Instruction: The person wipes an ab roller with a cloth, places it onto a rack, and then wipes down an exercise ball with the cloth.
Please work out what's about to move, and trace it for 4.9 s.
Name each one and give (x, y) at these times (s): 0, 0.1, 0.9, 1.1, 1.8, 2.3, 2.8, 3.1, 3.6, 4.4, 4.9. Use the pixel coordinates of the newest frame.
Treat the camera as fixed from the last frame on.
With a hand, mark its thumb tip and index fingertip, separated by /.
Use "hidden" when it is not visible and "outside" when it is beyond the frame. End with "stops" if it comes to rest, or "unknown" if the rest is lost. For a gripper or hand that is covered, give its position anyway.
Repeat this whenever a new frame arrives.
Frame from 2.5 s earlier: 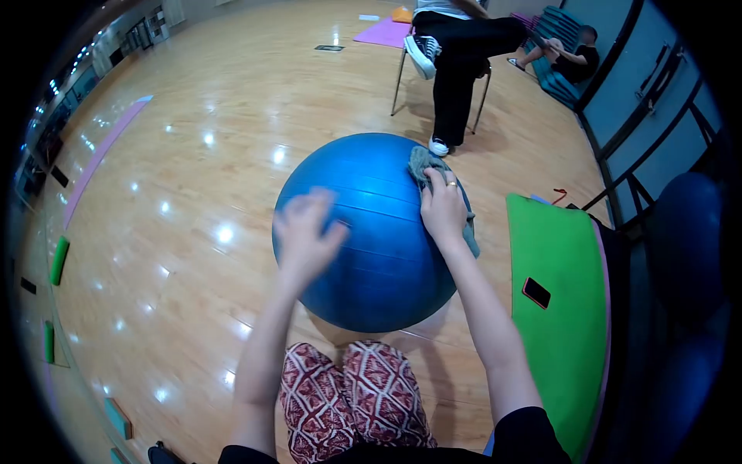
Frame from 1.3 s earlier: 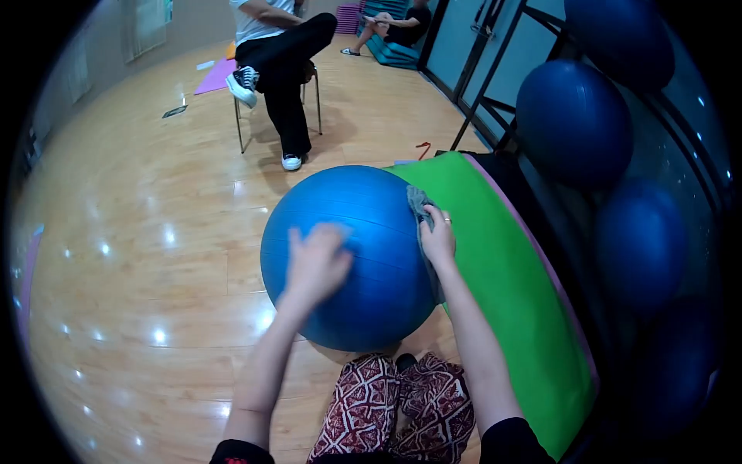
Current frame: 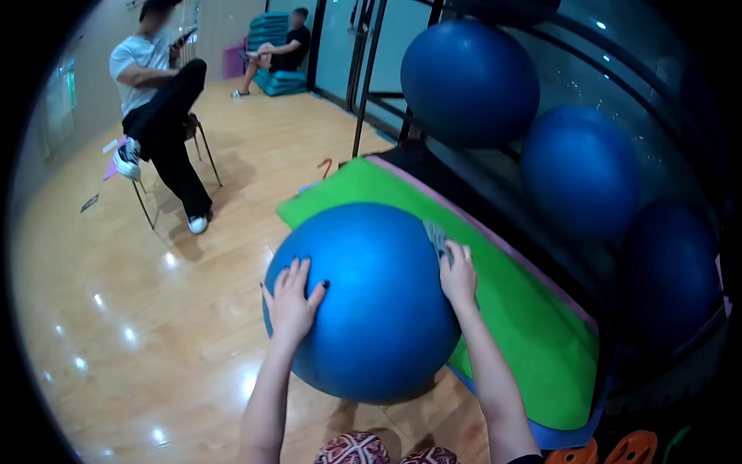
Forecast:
blue exercise ball: (364, 302) (369, 302) (367, 312) (367, 309) (373, 309) (364, 330) (384, 329) (395, 329) (370, 324) (382, 331) (408, 327)
gray-green cloth: (438, 240) (441, 241) (462, 251) (466, 253) (435, 282) (390, 313) (436, 301) (471, 337) (439, 324) (440, 328) (453, 313)
left hand: (323, 286)/(304, 261) (330, 286)/(311, 260) (264, 286)/(253, 262) (290, 281)/(285, 258) (312, 376)/(312, 327) (317, 379)/(325, 325) (334, 380)/(351, 344) (326, 381)/(339, 350) (366, 357)/(381, 326) (399, 367)/(415, 340) (381, 373)/(387, 332)
right hand: (445, 257)/(448, 242) (448, 256)/(451, 243) (466, 260)/(471, 248) (468, 260)/(474, 247) (423, 304)/(432, 292) (373, 321)/(398, 312) (421, 299)/(445, 288) (484, 288)/(502, 281) (447, 274)/(462, 262) (440, 294)/(450, 279) (442, 284)/(451, 271)

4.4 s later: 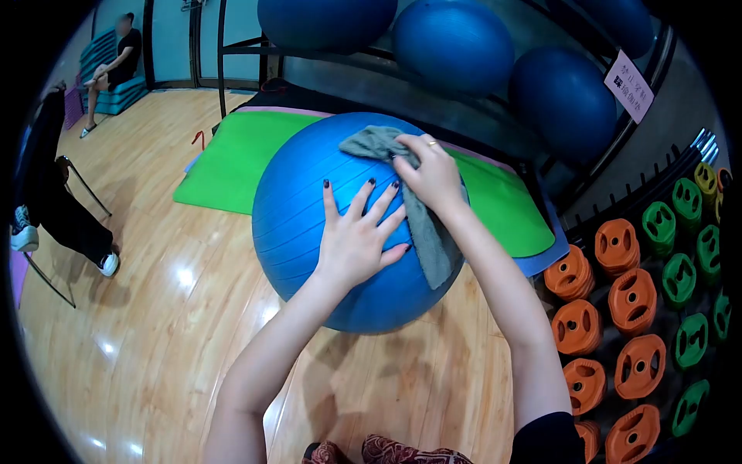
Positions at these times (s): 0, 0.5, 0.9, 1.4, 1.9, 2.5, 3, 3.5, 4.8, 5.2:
blue exercise ball: (361, 223) (380, 210) (390, 198) (393, 201) (387, 198) (383, 188) (363, 185) (352, 183) (350, 193) (349, 194)
gray-green cloth: (415, 191) (417, 175) (432, 165) (448, 159) (411, 185) (430, 196) (380, 191) (415, 206) (359, 207) (362, 204)
left hand: (398, 248)/(400, 212) (377, 275)/(362, 227) (354, 254)/(341, 211) (398, 288)/(387, 246) (376, 283)/(382, 243) (349, 268)/(348, 221) (307, 255)/(294, 211) (322, 240)/(314, 191) (311, 262)/(309, 214) (311, 269)/(309, 222)
right hand: (399, 158)/(401, 142) (393, 153)/(396, 137) (426, 136)/(430, 122) (435, 148)/(440, 135) (399, 173)/(395, 161) (443, 157)/(454, 146) (386, 165)/(385, 149) (434, 165)/(442, 153) (367, 182)/(358, 169) (348, 187)/(354, 167)

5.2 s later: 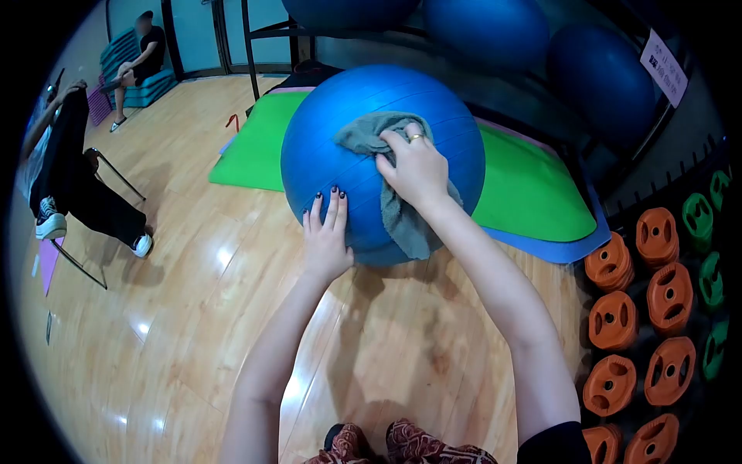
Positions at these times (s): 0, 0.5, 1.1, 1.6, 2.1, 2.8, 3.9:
blue exercise ball: (383, 165) (387, 161) (397, 134) (412, 132) (415, 133) (418, 135) (393, 141)
gray-green cloth: (397, 174) (419, 169) (443, 141) (452, 140) (463, 144) (462, 145) (441, 145)
left hand: (344, 243)/(341, 194) (359, 216)/(367, 166) (388, 160)/(354, 105) (404, 171)/(371, 113) unknown
right hand: (381, 156)/(386, 136) (412, 138)/(427, 119) (436, 108)/(454, 95) (457, 117)/(466, 105) (460, 120)/(476, 115) (449, 132)/(470, 123) (444, 110)/(463, 105)

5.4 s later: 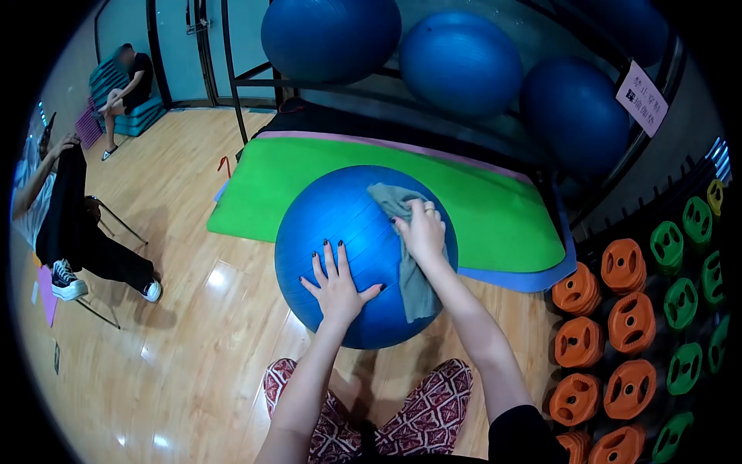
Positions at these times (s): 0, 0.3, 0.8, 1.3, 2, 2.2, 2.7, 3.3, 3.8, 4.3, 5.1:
blue exercise ball: (366, 256) (370, 258) (376, 262) (374, 267) (380, 261) (380, 259) (380, 257) (375, 258) (367, 263) (367, 272) (362, 268)
gray-green cloth: (412, 244) (392, 248) (420, 243) (427, 249) (416, 241) (425, 240) (416, 233) (419, 237) (407, 257) (376, 262) (360, 248)
right hand: (396, 222)/(409, 206) (378, 245)/(386, 225) (401, 222)/(414, 207) (409, 222)/(425, 208) (398, 243)/(414, 219) (414, 223)/(428, 204) (398, 234)/(415, 212) (405, 218)/(424, 207) (398, 232)/(411, 218) (350, 268)/(349, 250) (326, 260)/(319, 249)

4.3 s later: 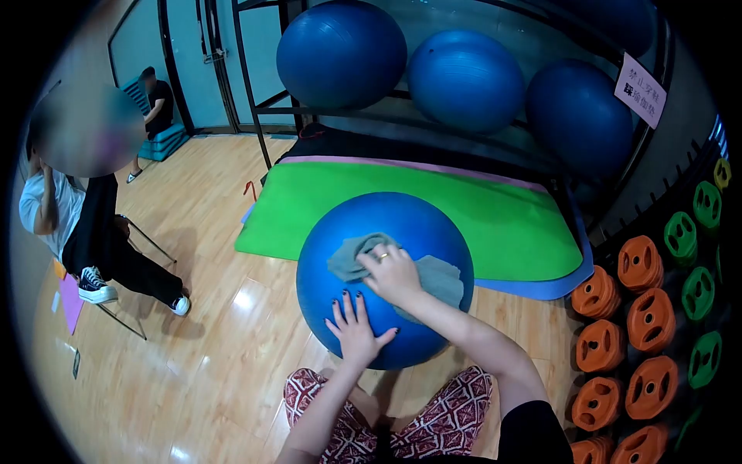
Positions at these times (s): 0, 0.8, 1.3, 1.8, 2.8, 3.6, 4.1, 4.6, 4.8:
blue exercise ball: (385, 280) (380, 277) (364, 271) (372, 270) (353, 273) (362, 269) (357, 275) (365, 277) (365, 280)
gray-green cloth: (392, 269) (377, 257) (419, 256) (398, 279) (417, 245) (422, 241) (370, 269) (391, 273) (397, 279)
left hand: (395, 330)/(356, 296) (385, 326)/(347, 290) (336, 308)/(304, 272) (304, 272)/(274, 253) (335, 298)/(309, 275) (359, 297)/(334, 270) (339, 308)/(312, 282) (368, 312)/(341, 287) (370, 325)/(344, 300)
right hand: (368, 275)/(366, 258) (347, 269)/(340, 258) (414, 241)/(420, 226) (395, 280)/(407, 263) (402, 247)/(405, 228) (429, 230)/(444, 215) (363, 279)/(355, 257) (398, 270)/(434, 261) (410, 253)/(446, 251)

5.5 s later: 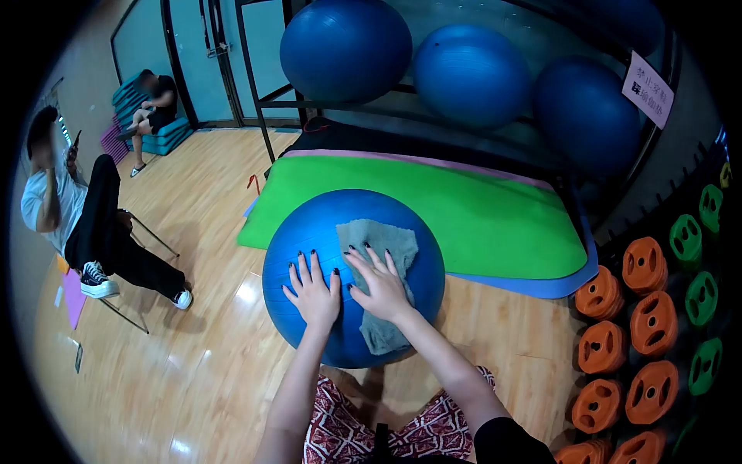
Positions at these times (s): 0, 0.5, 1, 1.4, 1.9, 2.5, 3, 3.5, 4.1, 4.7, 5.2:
blue exercise ball: (354, 278) (350, 284) (358, 284) (345, 291) (346, 289) (344, 282) (357, 276) (355, 285) (381, 282) (370, 274) (359, 278)
gray-green cloth: (380, 273) (404, 277) (361, 266) (388, 268) (339, 278) (390, 264) (368, 265) (398, 268) (412, 249) (411, 270) (386, 273)
left hand: (333, 274)/(311, 255) (340, 298)/(316, 276) (343, 301)/(324, 277) (318, 318)/(297, 295) (304, 313)/(283, 289) (299, 296)/(283, 273) (315, 275)/(302, 252) (344, 324)/(327, 296) (404, 328)/(402, 298) (333, 299)/(321, 278) (343, 274)/(330, 253)
right hand: (357, 288)/(348, 257) (399, 222)/(415, 208) (338, 268)/(329, 240) (385, 215)/(386, 202) (312, 295)/(302, 262) (404, 222)/(405, 213) (342, 260)/(344, 231) (387, 221)/(392, 210) (397, 228)/(394, 213) (435, 225)/(442, 220) (397, 244)/(413, 227)

